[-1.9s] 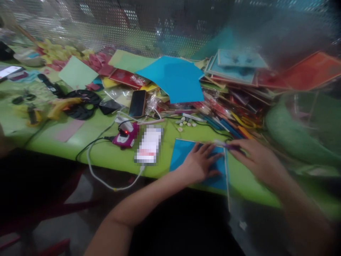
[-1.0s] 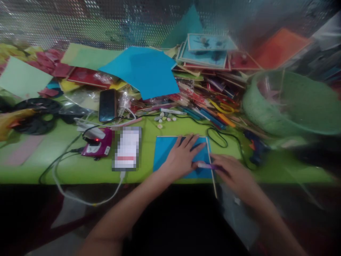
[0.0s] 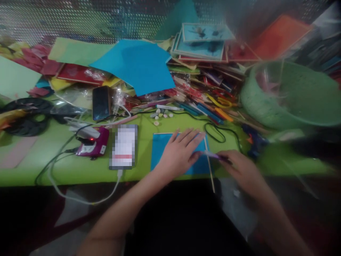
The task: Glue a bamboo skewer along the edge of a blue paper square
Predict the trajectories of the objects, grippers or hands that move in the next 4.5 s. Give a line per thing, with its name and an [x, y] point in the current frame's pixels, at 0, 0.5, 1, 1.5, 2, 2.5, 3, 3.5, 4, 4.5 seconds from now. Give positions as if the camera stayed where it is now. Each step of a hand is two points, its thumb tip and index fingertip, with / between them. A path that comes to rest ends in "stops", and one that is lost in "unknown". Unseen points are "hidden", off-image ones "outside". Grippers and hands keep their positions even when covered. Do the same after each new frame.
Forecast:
purple pen: [217, 156] [239, 171] [286, 153] [224, 132] [222, 132] [221, 133] [222, 133] [222, 134] [223, 138] [226, 146]
left hand: [203, 151]/[204, 135] [217, 176]/[208, 174] [206, 161]/[197, 163] [205, 155]/[202, 149] [205, 154]/[202, 149] [205, 154]/[198, 153] [204, 153]/[197, 153] [204, 154]/[196, 155] [202, 153]/[197, 154] [203, 153]/[204, 144]
right hand: [220, 160]/[217, 156] [235, 175]/[230, 170] [256, 141]/[249, 141] [216, 129]/[216, 130] [215, 130]/[215, 132] [215, 131]/[215, 133] [215, 131]/[215, 133] [216, 132]/[217, 135] [216, 136]/[217, 139] [218, 143]/[219, 147]

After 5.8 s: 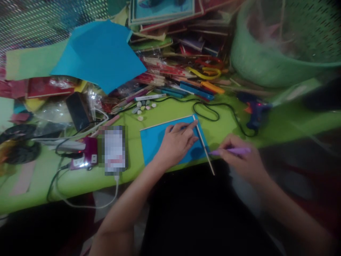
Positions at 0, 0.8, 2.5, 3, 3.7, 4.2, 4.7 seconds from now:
purple pen: [231, 151] [229, 153] hidden [152, 89] [145, 91] stops
bamboo skewer: [204, 145] [204, 145] [204, 145] [204, 145] [204, 145] [216, 117] hidden
left hand: [195, 137]/[196, 124] [195, 137]/[194, 134] [194, 136]/[195, 136] [175, 148]/[168, 128] [170, 152]/[170, 141] stops

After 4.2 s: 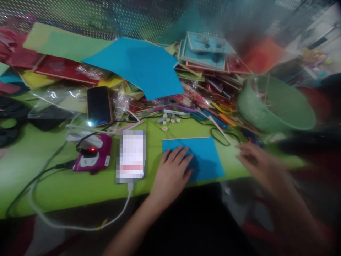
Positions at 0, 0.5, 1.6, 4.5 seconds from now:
blue paper square: [192, 159] [192, 159] [195, 161] [203, 147]
left hand: [191, 168]/[193, 156] [191, 168]/[194, 156] [190, 150]/[184, 138] [188, 130]/[185, 133]
right hand: [237, 155]/[233, 148] [199, 129]/[196, 127] [226, 118]/[226, 117] unknown

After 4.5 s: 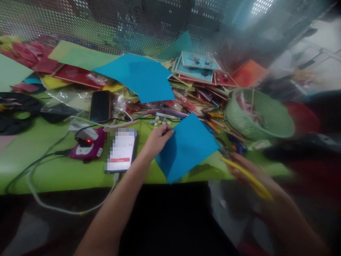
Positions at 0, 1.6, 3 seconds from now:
blue paper square: [186, 147] [186, 146] [190, 154]

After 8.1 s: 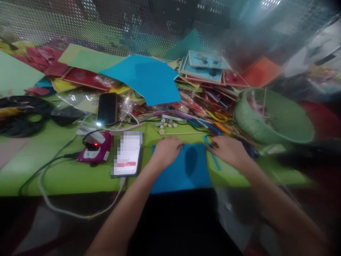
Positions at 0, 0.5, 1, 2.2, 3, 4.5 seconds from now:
bamboo skewer: [183, 134] [183, 134] [183, 134] [181, 145] [184, 144] [186, 146]
left hand: [180, 146]/[185, 145] [182, 144]/[185, 141] [185, 157]/[186, 152] [182, 165]/[180, 154] [180, 163]/[179, 150] [182, 164]/[179, 150]

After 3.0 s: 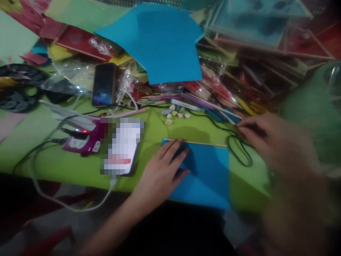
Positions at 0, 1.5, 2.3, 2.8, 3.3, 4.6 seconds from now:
bamboo skewer: [196, 143] [199, 144] [192, 131] stops
dark blue glue gun: [298, 172] [298, 172] [298, 172] [295, 170] outside [198, 149]
left hand: [188, 168]/[188, 150] [190, 170]/[188, 149] [185, 166]/[189, 150] [187, 172]/[191, 158] [187, 171]/[191, 158] [182, 183]/[185, 165]
right hand: [241, 129]/[238, 127] [220, 148]/[224, 147] [320, 147]/[315, 142] [286, 171]/[303, 175] outside/[316, 198] [185, 157]/[197, 165]

